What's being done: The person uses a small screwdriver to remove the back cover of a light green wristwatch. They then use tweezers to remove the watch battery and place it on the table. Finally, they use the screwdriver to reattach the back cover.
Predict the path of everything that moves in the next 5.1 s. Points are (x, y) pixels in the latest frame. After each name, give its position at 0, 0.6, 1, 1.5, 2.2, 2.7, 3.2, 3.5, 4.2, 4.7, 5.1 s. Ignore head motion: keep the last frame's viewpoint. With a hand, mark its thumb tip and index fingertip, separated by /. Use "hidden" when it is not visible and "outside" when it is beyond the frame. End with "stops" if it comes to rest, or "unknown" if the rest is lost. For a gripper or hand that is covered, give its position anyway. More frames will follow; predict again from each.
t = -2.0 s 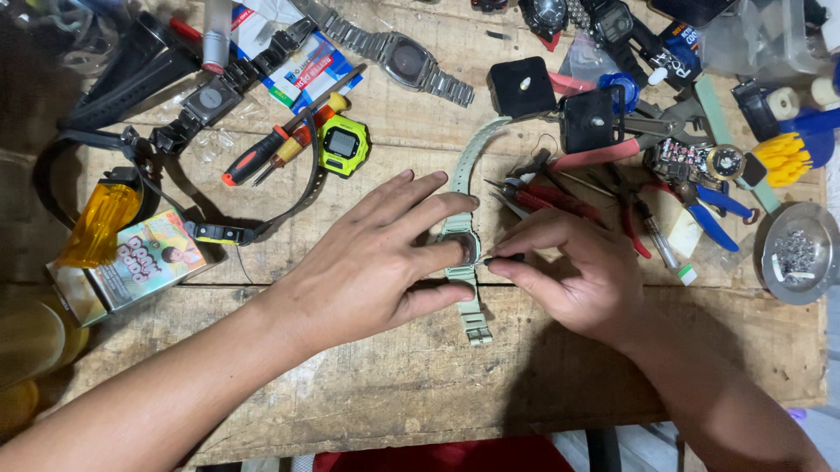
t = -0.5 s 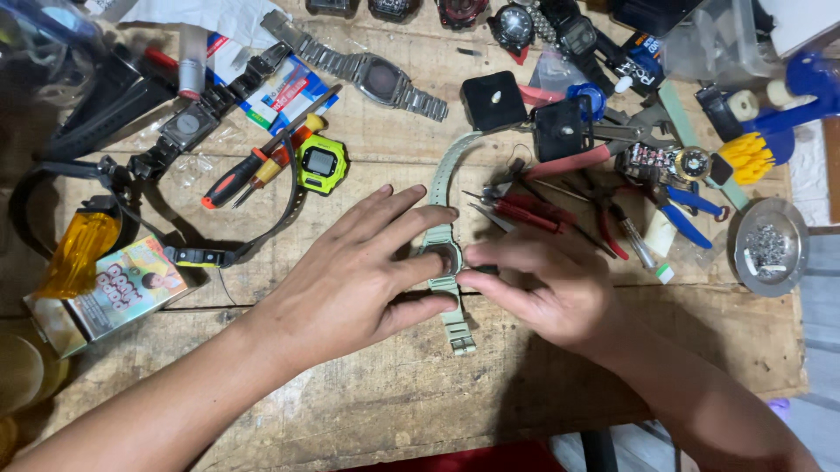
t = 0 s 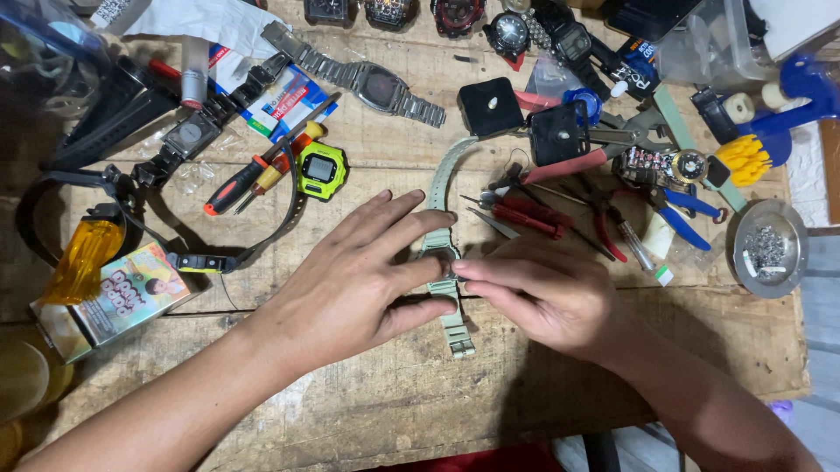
small black screwdriver: (463, 277) (462, 279) (464, 274) (463, 275) (461, 277) (463, 275) (464, 274) (474, 281) (477, 279) (479, 278) (540, 256)
left hand: (452, 315)/(432, 280) (454, 317)/(428, 283) (451, 315)/(438, 277) (453, 316)/(436, 280) (452, 318)/(435, 280) (451, 316)/(433, 278) (450, 315)/(433, 280) (452, 316)/(435, 278) (452, 315)/(436, 280) (451, 316)/(435, 281) (460, 310)/(437, 236)
right hand: (471, 283)/(460, 261) (467, 287)/(461, 268) (470, 279)/(462, 256) (459, 292)/(452, 275) (457, 294)/(463, 269) (478, 277)/(463, 260) (479, 278)/(465, 262) (465, 293)/(478, 272) (473, 288)/(458, 272) (462, 296)/(483, 270) (521, 258)/(521, 252)

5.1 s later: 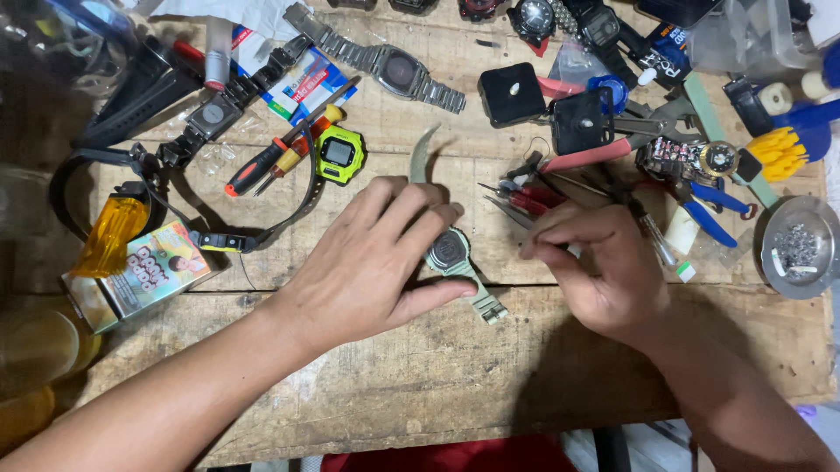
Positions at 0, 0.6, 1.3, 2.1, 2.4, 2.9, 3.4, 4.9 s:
light green wristwatch: (448, 249) (438, 234) (439, 234) (435, 242) stops
small black screwdriver: (558, 245) (539, 255) (537, 227) (507, 234) (507, 232) (493, 236) stops
left hand: (475, 296)/(454, 222) (471, 268)/(438, 205) (402, 204)/(424, 191) (468, 296)/(435, 214) (470, 295)/(430, 233) (469, 296)/(448, 233) (471, 296)/(445, 233) (473, 296)/(436, 240)
right hand: (538, 247)/(538, 240) (486, 275)/(508, 256) (523, 228)/(503, 212) (477, 234)/(483, 231) (480, 234)/(481, 216) (462, 230)/(464, 217) stops

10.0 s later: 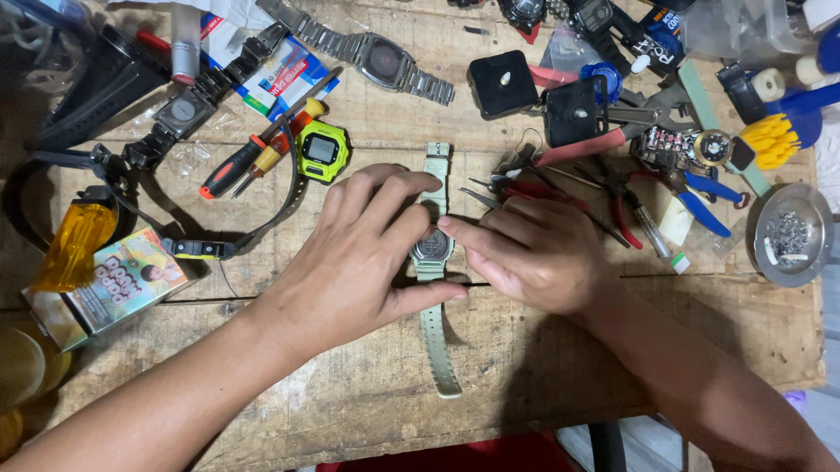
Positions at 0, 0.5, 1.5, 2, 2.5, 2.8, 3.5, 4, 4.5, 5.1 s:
small black screwdriver: hidden hidden (511, 235) (506, 242) (507, 244) (510, 244) (518, 245) (497, 223) (473, 234) (472, 234)
left hand: (467, 299)/(425, 228) (460, 294)/(422, 235) (450, 299)/(421, 264) (448, 299)/(433, 257) (449, 297)/(432, 256) (448, 297)/(435, 256) (449, 300)/(432, 258) (452, 299)/(425, 264) stops
right hand: (470, 230)/(445, 220) (464, 234)/(447, 220) (475, 231)/(471, 222) (466, 238)/(461, 230) (467, 239)/(458, 234) (467, 236)/(457, 235) (482, 238)/(466, 224) (484, 231)/(481, 218) (472, 245)/(477, 221) (470, 239)/(469, 220)

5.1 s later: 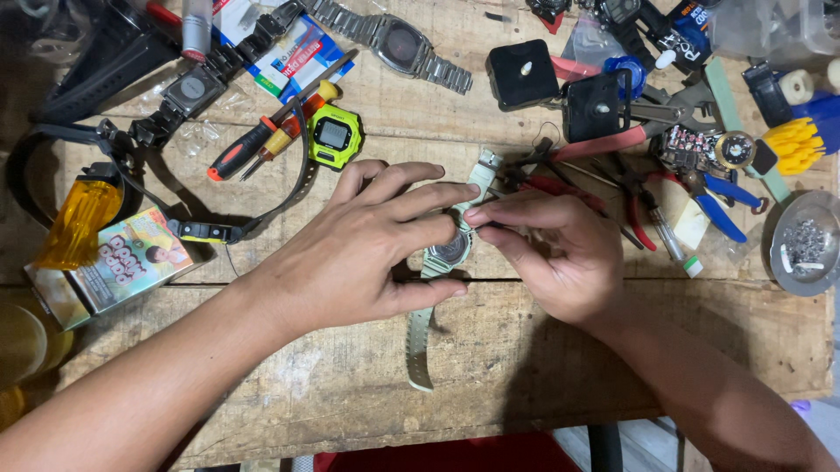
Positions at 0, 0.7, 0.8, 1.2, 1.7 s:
right hand: (482, 232)/(483, 213) (493, 230)/(490, 213) (482, 236)/(491, 221) (495, 228)/(486, 219) (499, 236)/(486, 219)

